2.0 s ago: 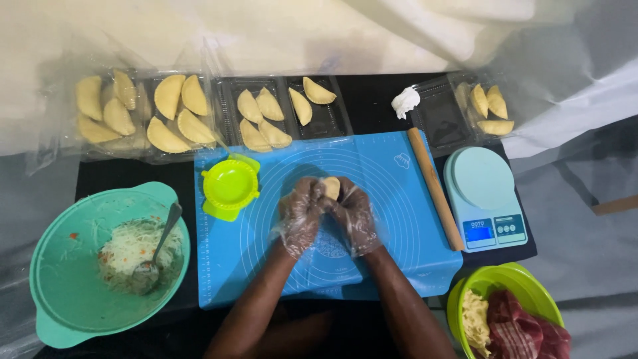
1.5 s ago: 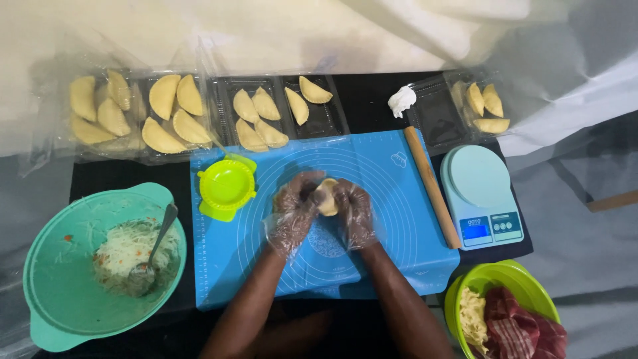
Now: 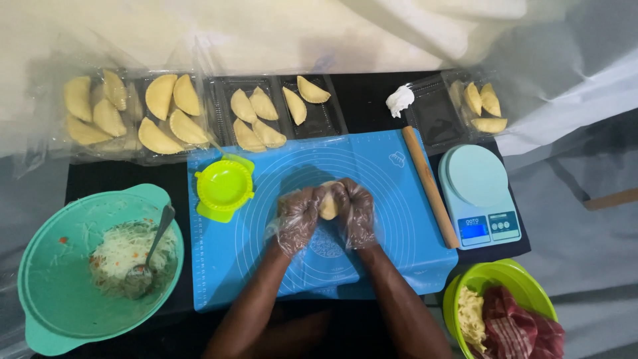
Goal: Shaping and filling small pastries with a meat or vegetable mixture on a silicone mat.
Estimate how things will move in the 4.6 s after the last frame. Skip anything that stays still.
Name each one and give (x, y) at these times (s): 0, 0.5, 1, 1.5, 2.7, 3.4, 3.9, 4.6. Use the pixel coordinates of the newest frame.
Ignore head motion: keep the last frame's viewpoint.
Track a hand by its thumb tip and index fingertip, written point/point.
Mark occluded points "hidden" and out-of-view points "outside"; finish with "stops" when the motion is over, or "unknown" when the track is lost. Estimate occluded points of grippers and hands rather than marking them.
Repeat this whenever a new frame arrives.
pale dough piece: (328, 204) (319, 197) (322, 185) (325, 197) (322, 195) (315, 198) (318, 191) (322, 194)
left hand: (322, 193)/(325, 189) (311, 181)/(312, 185) (320, 180)/(318, 179) (320, 184)/(316, 183) (307, 182)/(310, 183) (304, 180)/(307, 184) (325, 185)/(315, 167) (303, 180)/(305, 182)
right hand: (330, 183)/(323, 193) (308, 195)/(314, 194) (328, 189)/(321, 168) (334, 181)/(325, 179) (331, 182)/(327, 184) (323, 186)/(320, 188) (322, 184)/(324, 183) (327, 181)/(323, 185)

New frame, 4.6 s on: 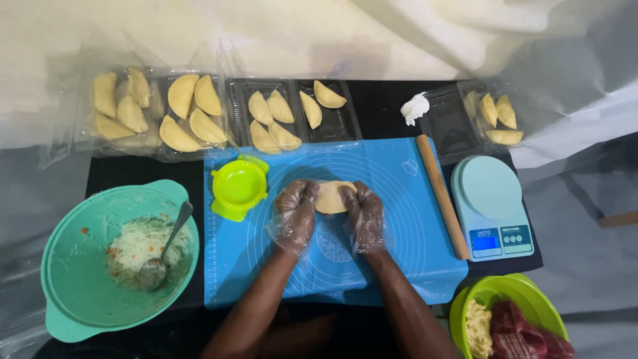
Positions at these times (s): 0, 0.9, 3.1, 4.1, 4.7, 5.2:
pale dough piece: (334, 197) hidden (357, 187) hidden hidden hidden
left hand: (316, 183)/(318, 186) (337, 209)/(343, 192) (368, 182)/(377, 188) (360, 170)/(354, 135) (363, 141)/(367, 130) (346, 187)/(367, 151)
right hand: (340, 185)/(336, 188) (342, 178)/(335, 173) (420, 173)/(396, 143) (337, 214)/(354, 200) (347, 168)/(364, 137) (368, 170)/(387, 135)

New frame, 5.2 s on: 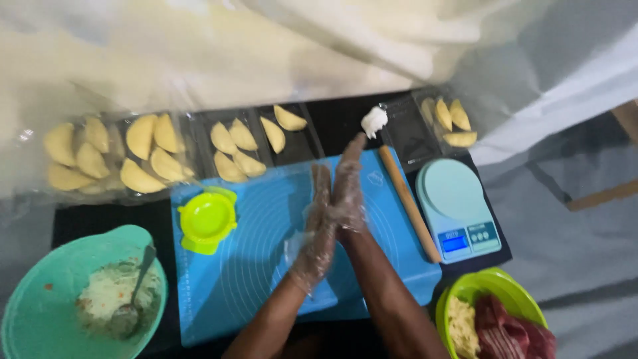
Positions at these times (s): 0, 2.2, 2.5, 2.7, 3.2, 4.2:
left hand: (306, 207)/(321, 170) (315, 205)/(296, 165) (328, 207)/(310, 170) (325, 206)/(309, 172) (329, 212)/(313, 183) (314, 203)/(303, 192)
right hand: (327, 186)/(343, 150) (305, 201)/(300, 189) (312, 197)/(309, 191) (307, 195)/(304, 190) (314, 204)/(315, 196) (309, 201)/(316, 191)

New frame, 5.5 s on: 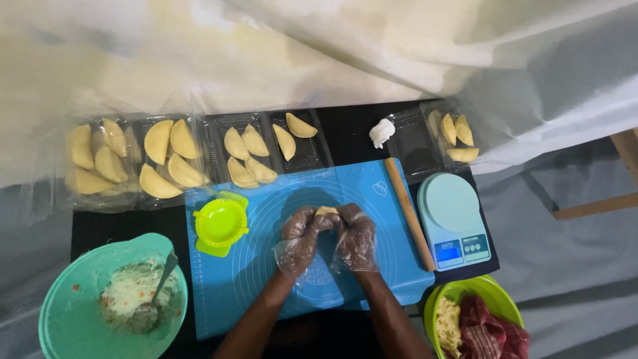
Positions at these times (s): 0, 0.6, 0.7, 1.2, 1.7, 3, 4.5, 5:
pale dough piece: (327, 211) (332, 216) (330, 215) (327, 220) (335, 227) hidden hidden (324, 222)
left hand: (330, 215)/(327, 213) (327, 216)/(323, 208) (328, 214)/(323, 204) (320, 214)/(322, 213) (335, 217)/(334, 217) (316, 218)/(317, 212) (308, 234)/(299, 225) (321, 257)/(325, 236)
right hand: (328, 210)/(332, 207) (331, 212)/(336, 211) (329, 214)/(333, 209) (332, 210)/(331, 211) (373, 215)/(375, 215) (333, 209)/(327, 175) (297, 198)/(312, 161) (320, 171)/(346, 140)

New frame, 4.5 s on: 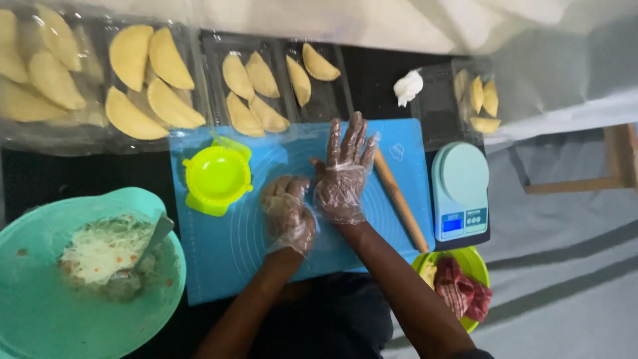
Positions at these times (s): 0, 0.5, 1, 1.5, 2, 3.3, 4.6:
pale dough piece: hidden (333, 188) (327, 190) (333, 193) (337, 200) (342, 192) (340, 202)
wooden rolling pin: (398, 199) (398, 199) (398, 199) (417, 200) (373, 213) (384, 193) (368, 202)
left hand: (318, 202)/(308, 191) (327, 226)/(331, 203) (327, 227)/(334, 213) (309, 224)/(321, 203) (349, 181)/(368, 153) (391, 152)/(399, 112) (358, 184)/(358, 149)
right hand: (311, 160)/(338, 119) (348, 133)/(387, 98) (315, 139)/(337, 96) (390, 180)/(407, 159) (361, 217)/(361, 202) (375, 173)/(377, 178) (357, 189)/(357, 193)

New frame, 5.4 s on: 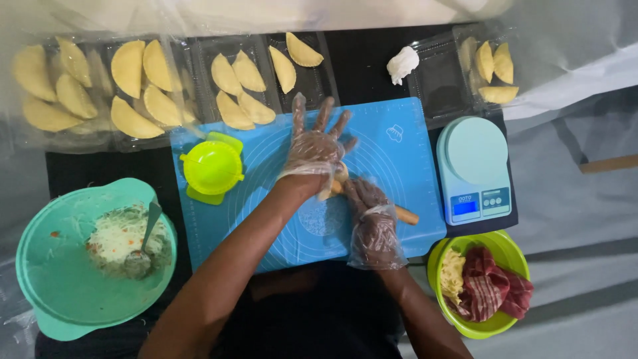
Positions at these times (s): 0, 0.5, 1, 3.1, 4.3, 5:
pale dough piece: (332, 183) (332, 182) (333, 184) (321, 186) (311, 191) (319, 197)
wooden rolling pin: (359, 194) (357, 201) (356, 213) (332, 201) (306, 193) (318, 198)
left hand: (341, 168)/(354, 143) (340, 168)/(355, 132) (339, 168)/(354, 133) (318, 245)/(330, 209) (292, 225)/(300, 198) (321, 198)/(308, 186)
right hand: (354, 203)/(344, 182) (351, 218)/(339, 196) (353, 232)/(335, 209) (331, 181)/(320, 171) (284, 162)/(301, 103) (314, 171)/(330, 114)

